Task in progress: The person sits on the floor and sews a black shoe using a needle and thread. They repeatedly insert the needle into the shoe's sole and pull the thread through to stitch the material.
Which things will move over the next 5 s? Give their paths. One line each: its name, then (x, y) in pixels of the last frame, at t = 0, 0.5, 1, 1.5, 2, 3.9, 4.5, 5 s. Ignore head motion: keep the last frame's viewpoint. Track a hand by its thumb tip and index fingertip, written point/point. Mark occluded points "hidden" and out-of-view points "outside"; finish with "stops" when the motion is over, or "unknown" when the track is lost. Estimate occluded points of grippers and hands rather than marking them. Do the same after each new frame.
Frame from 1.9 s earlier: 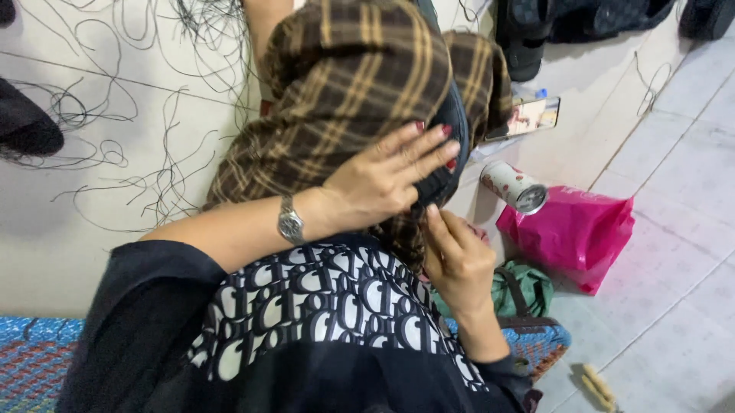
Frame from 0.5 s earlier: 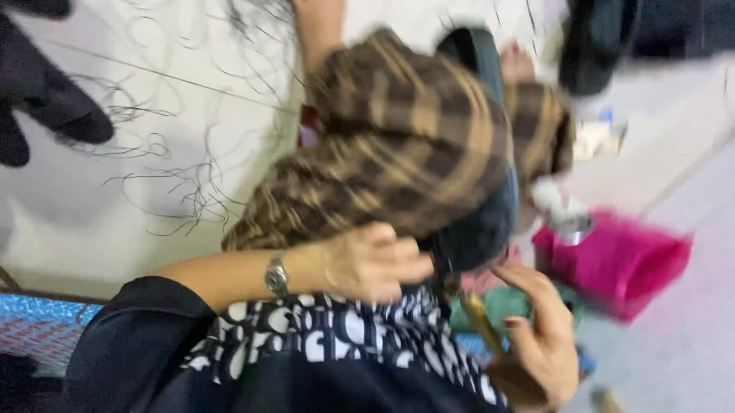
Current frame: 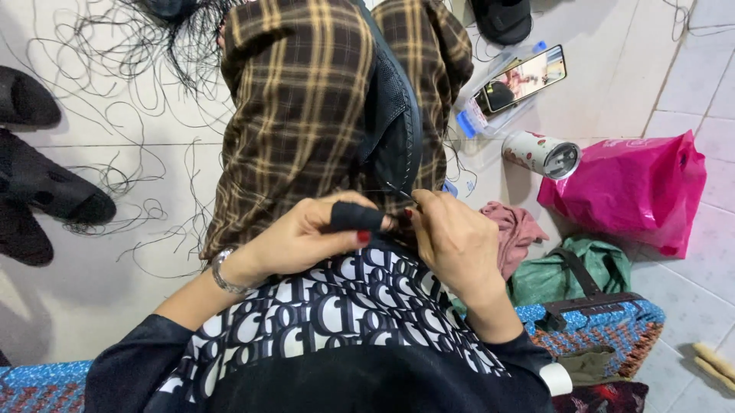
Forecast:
wooden-handled sewing awl: (411, 202) (425, 205) (439, 209) (436, 216) (410, 203) (438, 223) (438, 218) (432, 240)
black sewing thread: (393, 210) (394, 201) (394, 195) (399, 194) (382, 195) (395, 212) (399, 205) (386, 223)
left hand: (372, 233)/(387, 221) (372, 200)/(375, 182) (376, 210)/(382, 201) (380, 212)/(379, 212) (369, 204)/(370, 185) (369, 202)/(348, 204) (378, 200)/(350, 194) (375, 175)/(368, 194)
right hand: (413, 210)/(416, 194) (482, 249)/(466, 221) (432, 218)/(412, 195) (434, 225)/(410, 193) (411, 213)/(411, 199) (407, 211)/(422, 183) (411, 208)/(418, 185) (394, 235)/(390, 231)

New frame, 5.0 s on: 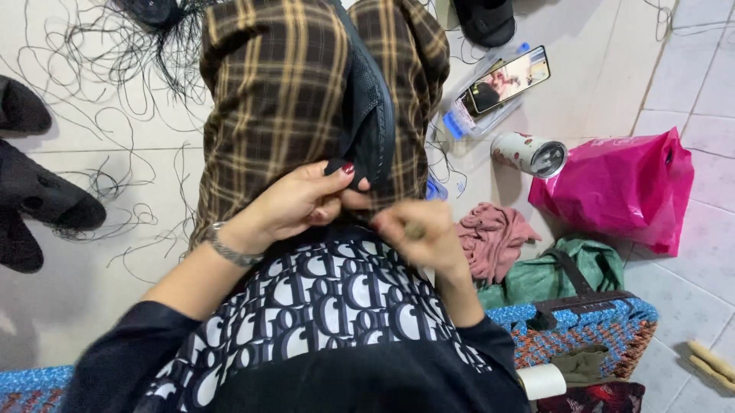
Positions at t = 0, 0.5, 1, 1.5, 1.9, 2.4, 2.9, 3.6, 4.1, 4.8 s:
black shoe: (367, 101) (373, 102) (385, 103) (386, 101) (380, 112) (379, 108) (366, 98) (356, 90) (365, 103) (362, 105)
wooden-handled sewing awl: (413, 229) (426, 201) (435, 204) (400, 185) (399, 199) (448, 234) (435, 231) (419, 218) (408, 209) hidden
black sewing thread: (367, 213) hidden hidden hidden (382, 211) (387, 212) (391, 212) (377, 207) (367, 203) hidden
left hand: (355, 165)/(349, 184) (242, 137)/(179, 91) (394, 183)/(374, 149) (396, 164)/(362, 155) (358, 235)/(367, 223) (366, 200)/(371, 177) (374, 199)/(376, 154) (276, 184)/(264, 132) (351, 188)/(317, 194) (147, 131)/(132, 134)
right hand: (376, 226)/(371, 221) (413, 211)/(392, 182) (426, 219)/(401, 176) (410, 199)/(393, 168) (403, 211)/(400, 199) (432, 244)/(426, 223) (402, 245)/(406, 245) (456, 215)/(460, 221) (375, 199)/(380, 184) (418, 247)/(391, 238)

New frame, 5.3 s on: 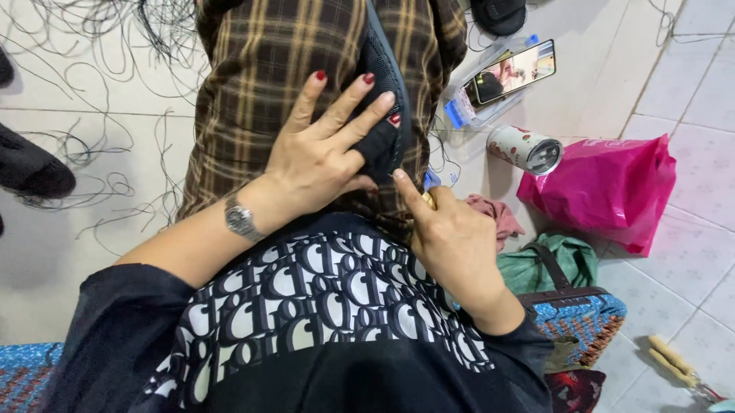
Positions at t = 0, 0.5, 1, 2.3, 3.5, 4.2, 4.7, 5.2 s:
wooden-handled sewing awl: hidden hidden hidden hidden hidden (460, 210) (459, 176) (441, 187)
left hand: (376, 186)/(374, 135) (380, 173)/(349, 153) (360, 216)/(365, 207) (304, 144)/(271, 165) (329, 212)/(276, 209) (377, 199)/(343, 204) (377, 164)/(335, 177) (172, 97)/(157, 97)
right hand: (424, 212)/(399, 171) (414, 194)/(391, 167) (401, 202)/(400, 189) (521, 216)/(529, 214) (446, 271)/(433, 269) (429, 206)/(426, 216) (442, 152)/(432, 167) (433, 228)/(417, 193)

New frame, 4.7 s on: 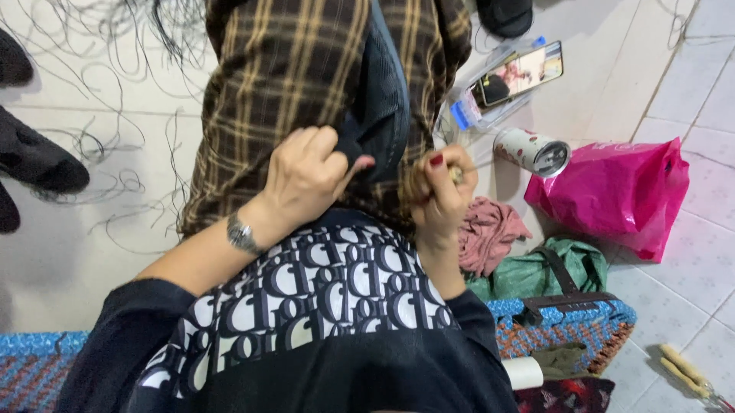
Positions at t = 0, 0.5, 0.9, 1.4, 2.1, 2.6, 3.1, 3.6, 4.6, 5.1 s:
black shoe: (384, 92) (379, 95) (378, 95) (385, 96) (382, 95) (382, 95) (381, 96) (372, 96) (372, 114) (372, 120)
wooden-handled sewing awl: (455, 174) (437, 185) (423, 193) (429, 188) (397, 199) (400, 186) (439, 223) (458, 188) (430, 194) (415, 197)
black sewing thread: hidden hidden hidden hidden hidden (382, 191) (390, 211) (392, 189) (380, 186) (374, 185)
left hand: (372, 161)/(331, 174) (174, 95)/(160, 95) (359, 202)/(372, 106) (368, 189)/(351, 155) (343, 216)/(319, 211) (365, 204)/(370, 186) (377, 188)/(378, 158) (357, 190)/(360, 174) (355, 220)/(316, 220) (365, 166)/(324, 179)
right hand: (438, 150)/(429, 165) (427, 225)/(411, 189) (421, 202)/(394, 173) (428, 205)/(398, 169) (391, 206)/(390, 187) (416, 214)/(403, 192) (399, 227)/(403, 226) (434, 182)/(438, 185) (492, 194)/(488, 164) (385, 177)/(387, 184)

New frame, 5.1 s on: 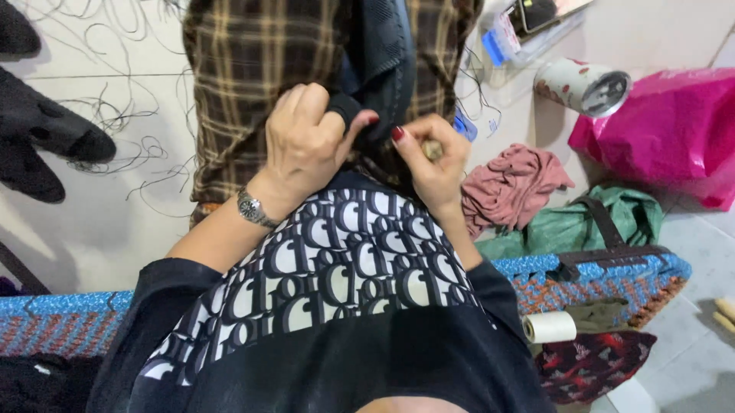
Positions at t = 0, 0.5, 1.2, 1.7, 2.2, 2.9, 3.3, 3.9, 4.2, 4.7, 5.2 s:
black shoe: (379, 57) (368, 41) (383, 53) (383, 53) (393, 34) (386, 32) (386, 32) (389, 38) (387, 46) (385, 58) (385, 58)
wooden-handled sewing awl: (432, 149) (439, 181) (487, 214) (453, 142) (443, 146) (407, 139) (419, 131) (481, 181) (494, 148) (469, 156) (446, 163)
black sewing thread: (384, 138) (372, 161) (386, 178) hidden hidden hidden (395, 144) (423, 167) (409, 163) (379, 157) (382, 170)
left hand: (372, 115)/(325, 134) (357, 130)/(316, 142) (361, 168)/(353, 146) unknown
right hand: (397, 127)/(400, 135) (391, 176)/(391, 182) (432, 204)/(424, 203) (447, 151)/(413, 126) (449, 160)/(410, 117) (417, 155)/(412, 136) (451, 171)/(424, 141) (440, 182)/(453, 191) (464, 137)/(470, 162) (474, 166)/(462, 145) (405, 159)/(413, 132)

